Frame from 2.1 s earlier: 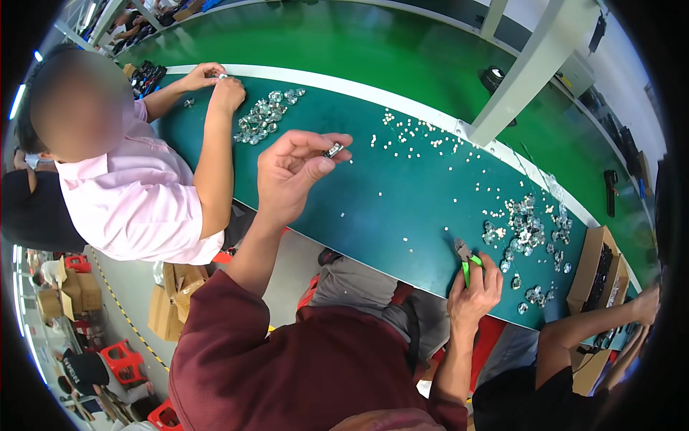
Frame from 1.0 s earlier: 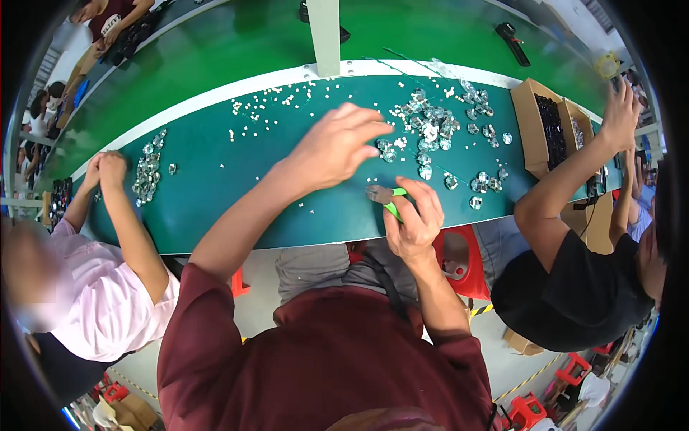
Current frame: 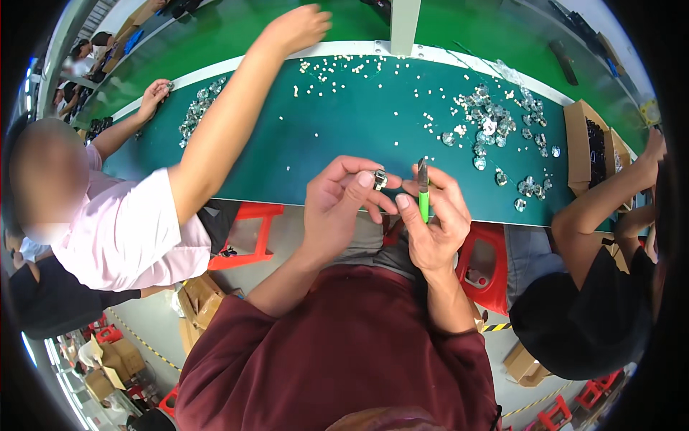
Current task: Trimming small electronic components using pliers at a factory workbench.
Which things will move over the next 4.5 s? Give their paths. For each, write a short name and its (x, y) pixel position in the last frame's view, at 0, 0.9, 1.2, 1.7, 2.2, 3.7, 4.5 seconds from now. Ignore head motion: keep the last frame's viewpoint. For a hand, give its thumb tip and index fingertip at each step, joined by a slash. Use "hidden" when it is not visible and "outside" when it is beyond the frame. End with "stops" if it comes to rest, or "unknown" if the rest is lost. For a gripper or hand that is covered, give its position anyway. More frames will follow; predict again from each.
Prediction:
green-handled cutting pliers: (423, 191) (421, 192) (440, 184) (396, 213) (418, 221) (390, 223) (386, 217)
small round circuit board: (379, 180) (387, 211) (348, 181) (344, 194) (354, 199) (332, 193) (322, 197)
left hand: (369, 172)/(381, 170) (386, 218)/(392, 193) (348, 195)/(351, 167) (342, 213)/(339, 177) (352, 213)/(364, 184) (329, 213)/(338, 173) (319, 220)/(325, 177)
right hand: (401, 195)/(409, 182) (397, 206)/(404, 198) (412, 203)/(417, 197) (401, 236)/(402, 217) (407, 240)/(414, 221) (400, 243)/(395, 220) (405, 242)/(390, 218)

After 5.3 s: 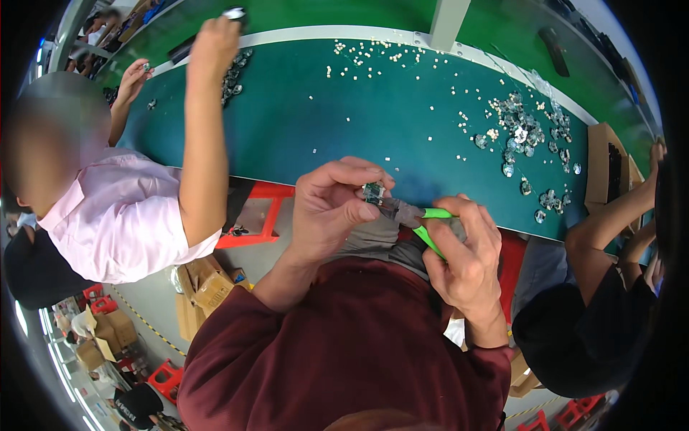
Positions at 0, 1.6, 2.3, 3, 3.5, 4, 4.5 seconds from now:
green-handled cutting pliers: (416, 219) (413, 226) (408, 223) (403, 223) (404, 225) (406, 227) (510, 186)
small round circuit board: (374, 193) (369, 206) (365, 206) (359, 205) (362, 208) (362, 208) (316, 188)
left hand: (372, 221)/(371, 178) (374, 226)/(376, 193) (371, 219)/(372, 191) (364, 217)/(369, 195) (365, 217)/(369, 196) (365, 218)/(370, 198) (318, 208)/(316, 172)

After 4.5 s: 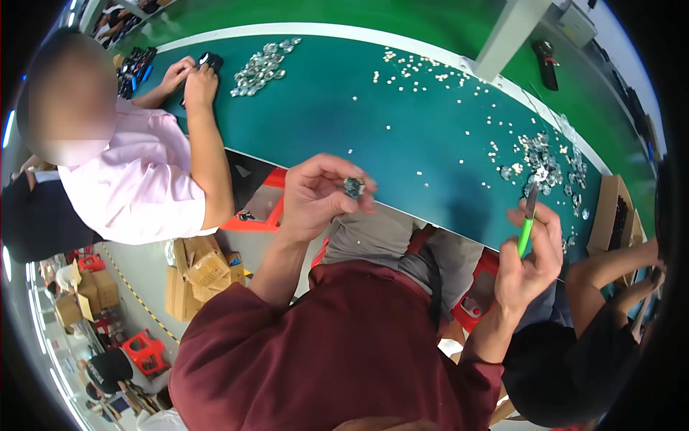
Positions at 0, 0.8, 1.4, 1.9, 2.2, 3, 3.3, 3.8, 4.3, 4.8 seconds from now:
green-handled cutting pliers: (529, 219) (496, 182) (480, 177) (489, 192) (546, 231) (522, 210) (501, 209) (518, 215) (509, 210) (498, 209)
small round circuit board: (353, 187) (343, 147) (264, 77) hidden hidden hidden hidden hidden hidden hidden
small round circuit board: (525, 202) (525, 202) (525, 202) (525, 202) (520, 201) (511, 205) (495, 205) (491, 220) (478, 212) (471, 218)
left hand: (352, 208)/(355, 172) (344, 154)/(339, 133) (272, 74)/(268, 64) (469, 144)/(480, 127) (502, 210)/(517, 200) (494, 209)/(509, 197) (479, 200)/(480, 190) (477, 220)/(485, 208) (464, 212)/(472, 201) (460, 232)/(474, 205)
right hand: (514, 241)/(515, 211) (495, 204)/(497, 183) (484, 201)/(488, 182) (486, 206)/(494, 194) (524, 223)/(531, 215) (508, 212)/(517, 205) (488, 213)/(498, 207) (493, 226)/(493, 218) (480, 223)/(486, 210) (477, 230)/(477, 220)

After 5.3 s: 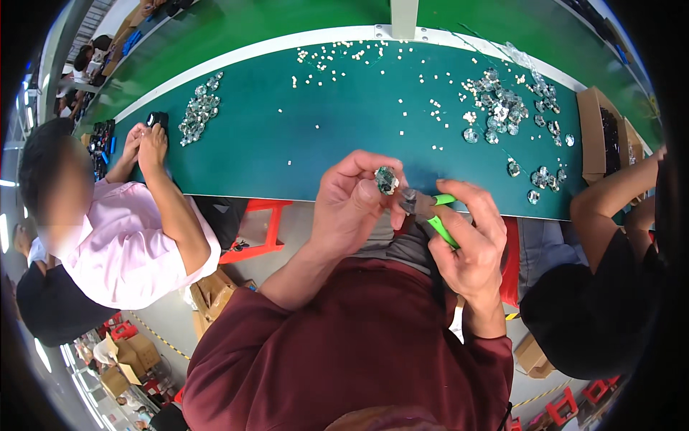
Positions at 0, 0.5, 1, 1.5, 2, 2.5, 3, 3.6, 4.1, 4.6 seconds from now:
green-handled cutting pliers: (427, 208) (427, 210) (428, 211) (428, 210) (431, 213) (431, 211) (430, 218) (425, 223) (441, 198) (423, 197)
small round circuit board: (385, 180) (389, 185) (391, 183) (392, 181) (392, 184) (390, 185) (391, 190) (384, 199) (362, 190) (383, 189)
left hand: (361, 187)/(395, 164) (371, 196)/(394, 167) (372, 197)/(394, 168) (371, 194)/(394, 164) (383, 201)/(394, 158) (384, 209)/(390, 168) (394, 216)/(395, 173) (387, 209)/(396, 182) (358, 208)/(368, 170) (383, 202)/(390, 185)
right hand: (439, 232)/(437, 210) (440, 235)/(436, 211) (440, 238)/(438, 216) (442, 237)/(441, 215) (447, 242)/(448, 222) (447, 238)/(446, 215) (441, 245)/(445, 226) (439, 249)/(445, 234) (429, 213)/(436, 194) (410, 203)/(414, 192)

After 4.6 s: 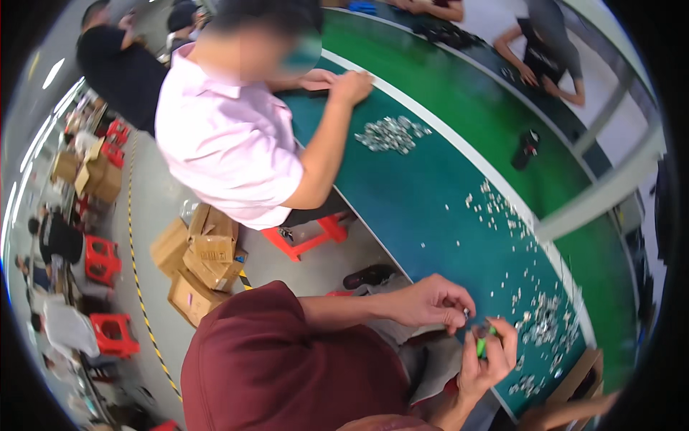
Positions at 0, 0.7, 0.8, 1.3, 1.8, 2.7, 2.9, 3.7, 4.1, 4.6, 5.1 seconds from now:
green-handled cutting pliers: (482, 338) (409, 337) (412, 332) hidden hidden (395, 332) (409, 339) (423, 367) (418, 366) (476, 380) (501, 343)
small round circuit board: hidden hidden hidden hidden hidden hidden hidden hidden hidden (525, 331) (485, 319)
left hand: (460, 322)/(469, 317) (412, 171)/(416, 160) (413, 169)/(416, 158) (423, 169)/(426, 158) (421, 165)/(424, 153) (389, 155)/(396, 149) (385, 150)/(394, 140) (506, 371)/(533, 357) (522, 343)/(530, 343) (525, 325)/(533, 322) (478, 319)/(490, 306)
right hand: (472, 335)/(481, 332) (404, 352)/(406, 334) (403, 347)/(405, 333) (415, 333)/(412, 328) (421, 323)/(418, 317) (385, 338)/(391, 344) (398, 341)/(399, 349) (410, 363)/(411, 363) (406, 363)/(409, 364) (464, 376)/(472, 372) (483, 342)/(492, 330)

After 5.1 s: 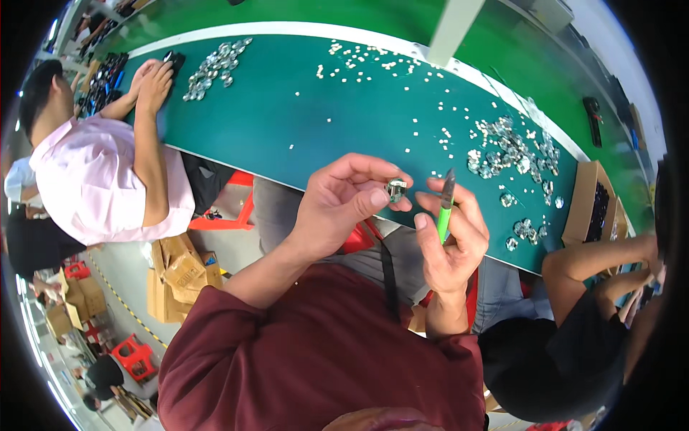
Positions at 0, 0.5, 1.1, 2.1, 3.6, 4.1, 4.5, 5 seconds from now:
green-handled cutting pliers: (446, 208) (406, 196) (367, 195) (368, 218) (485, 229) (455, 175) (449, 169) (447, 178)
small round circuit board: (395, 191) (365, 196) (323, 179) (313, 200) (284, 171) (247, 87) (236, 63) hidden
left hand: (384, 196)/(394, 171) (349, 187)/(366, 179) (313, 187)/(325, 160) (311, 216)/(318, 177) (294, 178)/(297, 157) (253, 90)/(249, 80) (239, 69)/(238, 59) (230, 70)/(232, 56)
right hand: (420, 216)/(424, 197) (366, 206)/(378, 191) (346, 204)/(345, 184) (382, 240)/(374, 212) (443, 226)/(445, 204) (448, 179)/(449, 166) (445, 179)/(450, 167) (440, 186)/(445, 173)

